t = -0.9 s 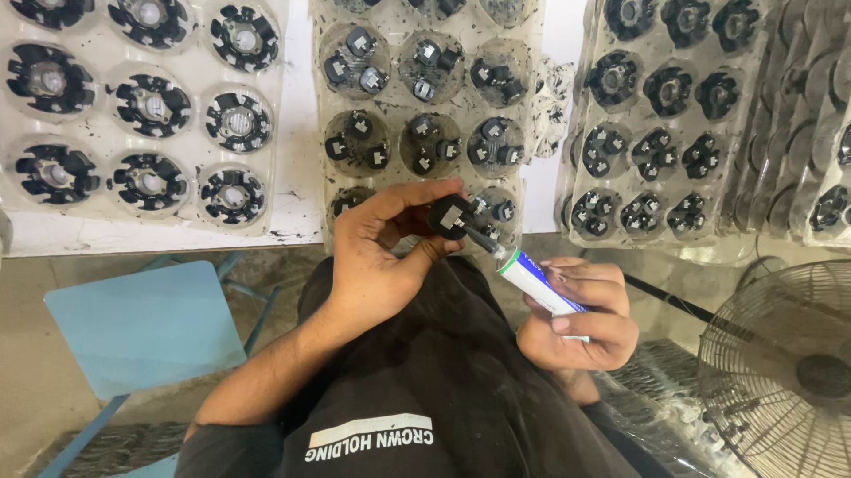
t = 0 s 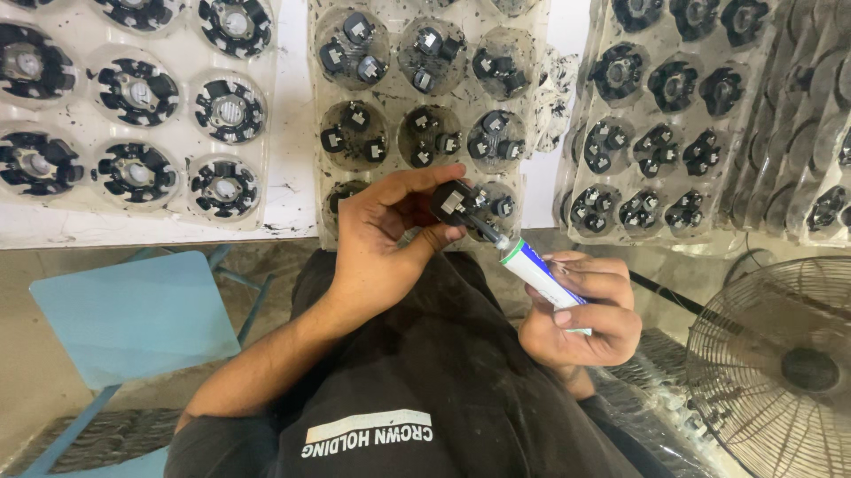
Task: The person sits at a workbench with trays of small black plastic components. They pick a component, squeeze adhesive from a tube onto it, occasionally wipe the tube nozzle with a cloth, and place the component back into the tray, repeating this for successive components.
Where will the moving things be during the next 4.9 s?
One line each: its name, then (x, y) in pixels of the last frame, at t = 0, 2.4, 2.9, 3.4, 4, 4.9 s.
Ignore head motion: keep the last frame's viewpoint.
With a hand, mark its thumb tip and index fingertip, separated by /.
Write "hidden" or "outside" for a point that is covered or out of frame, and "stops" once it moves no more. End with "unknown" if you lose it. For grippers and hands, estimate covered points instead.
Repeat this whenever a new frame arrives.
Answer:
white and blue adhesive tube: (537, 276) (569, 261) (562, 248) (601, 271) (544, 273) (543, 294)
small black plastic component: hidden hidden hidden outside (444, 204) (467, 229)
right hand: (531, 273)/(570, 305) (568, 270)/(606, 290) (561, 255)/(599, 273) (614, 285)/(648, 296) (543, 281)/(588, 295) (542, 294)/(577, 327)

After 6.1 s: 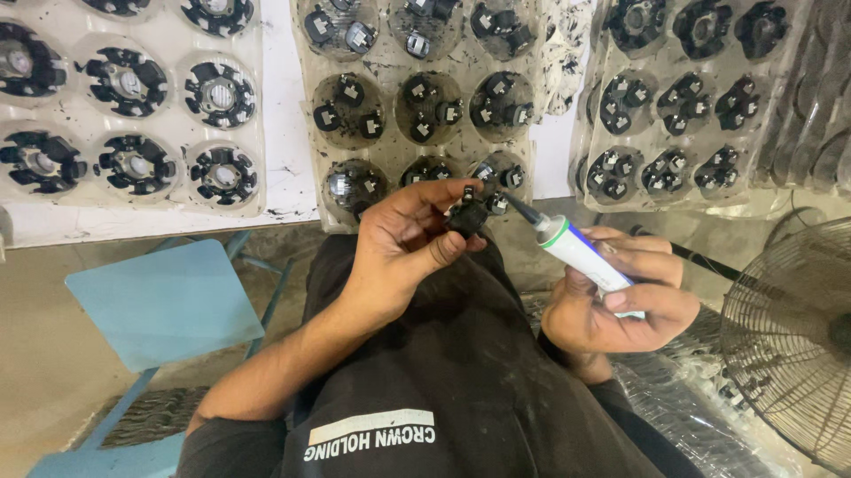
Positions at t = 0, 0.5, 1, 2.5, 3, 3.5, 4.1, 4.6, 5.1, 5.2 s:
white and blue adhesive tube: (577, 252) (551, 257) (547, 259) (562, 216) (566, 223) (568, 224) (550, 232) (553, 257) stops
small black plastic component: hidden hidden hidden hidden hidden outside (430, 165) (453, 192) (458, 196) (458, 197)
right hand: (572, 258)/(620, 282) (554, 278)/(588, 287) (543, 281)/(584, 294) (562, 224)/(607, 243) (563, 231)/(606, 251) (570, 235)/(610, 250) (552, 242)/(604, 251) (547, 259)/(600, 281) (547, 248)/(584, 288) (546, 249)/(582, 288)

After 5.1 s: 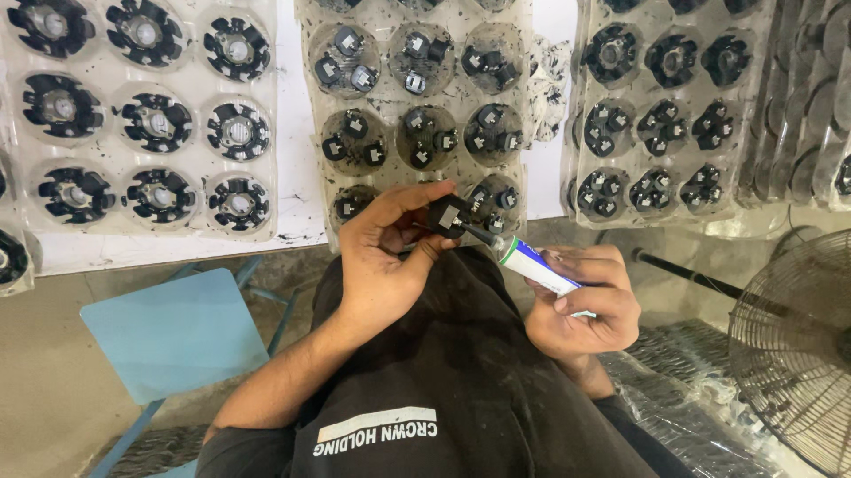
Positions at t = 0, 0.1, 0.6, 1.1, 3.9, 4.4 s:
white and blue adhesive tube: (533, 267) (533, 268) (533, 265) (557, 255) (582, 229) (575, 235)
right hand: (532, 260)/(567, 294) (532, 261)/(566, 295) (536, 259)/(562, 291) (546, 258)/(588, 284) (583, 240)/(619, 253) (566, 246)/(608, 260)

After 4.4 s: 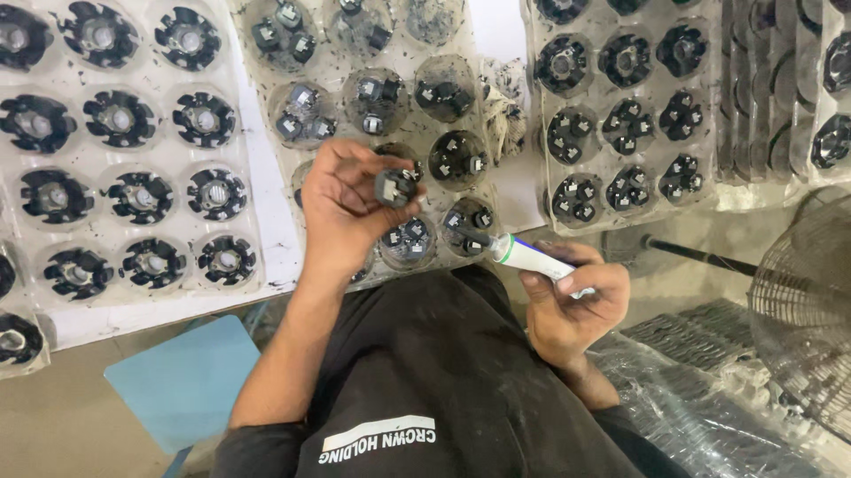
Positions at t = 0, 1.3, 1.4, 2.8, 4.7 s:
white and blue adhesive tube: (535, 259) (506, 286) (506, 286) (513, 272) (569, 234)
small black plastic component: (395, 187) (419, 238) (419, 238) (431, 241) hidden
left hand: (407, 205)/(375, 163) (422, 261)/(416, 212) (421, 261)/(416, 213) (425, 262)/(436, 219) unknown
right hand: (527, 271)/(569, 280) (518, 294)/(532, 309) (519, 295)/(531, 307) (507, 264)/(541, 297) (567, 242)/(602, 254)

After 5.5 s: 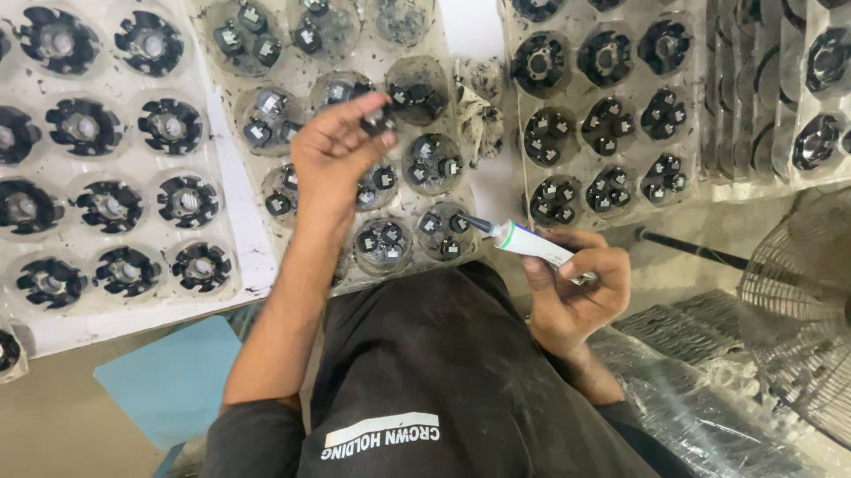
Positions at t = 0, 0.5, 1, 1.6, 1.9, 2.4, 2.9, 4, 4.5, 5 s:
white and blue adhesive tube: (533, 246) (506, 279) (485, 302) (483, 307) (478, 306) (495, 301) (494, 297) (514, 290) (606, 253) (640, 217)
small black plastic component: (378, 121) (400, 231) (399, 248) (397, 250) (402, 250) (425, 265) (425, 264) hidden hidden hidden
left hand: (391, 140)/(376, 100) (406, 247)/(394, 197) (395, 268)/(391, 220) (399, 275)/(390, 229) (409, 274)/(397, 230) (418, 287)/(423, 247) (411, 283)/(424, 245) unknown
right hand: (529, 257)/(571, 265) (496, 285)/(546, 303) (483, 291)/(512, 324) (483, 301)/(507, 333) (478, 300)/(506, 332) (490, 296)/(525, 326) (494, 293)/(521, 328) (509, 299)/(548, 314) (602, 258)/(637, 282) (637, 225)/(676, 232)

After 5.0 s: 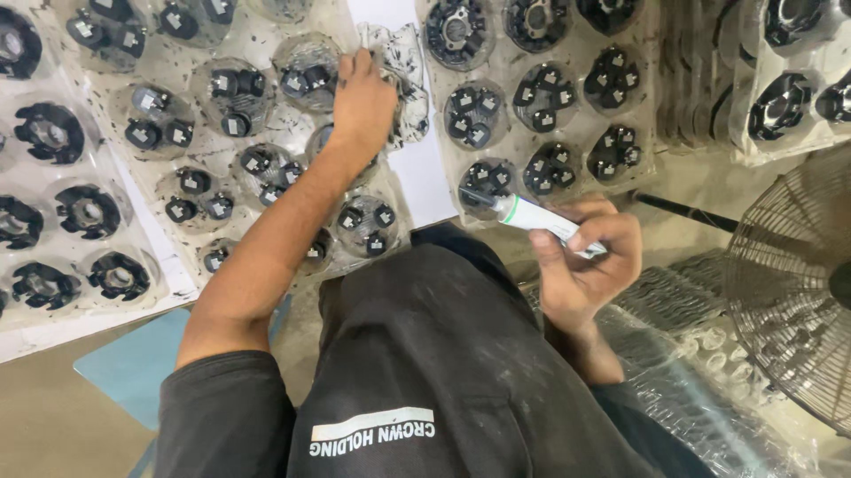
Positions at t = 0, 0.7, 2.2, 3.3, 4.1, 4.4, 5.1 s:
white and blue adhesive tube: (540, 220) (463, 151) (443, 187) (441, 190) (438, 196) stops
stained white cloth: (399, 86) (417, 122) (407, 132) (398, 137) stops
left hand: (384, 92)/(383, 85) (408, 155)/(406, 137) (396, 164)/(395, 155) (392, 159)/(391, 151) (392, 164)/(391, 159) (389, 163)/(390, 156) (387, 170)/(386, 161)
right hand: (536, 229)/(578, 237) (463, 160)/(484, 153) (460, 209)/(453, 207) (459, 193)/(447, 213) (446, 224)/(442, 222) (455, 219)/(440, 220) (462, 224)/(442, 221)

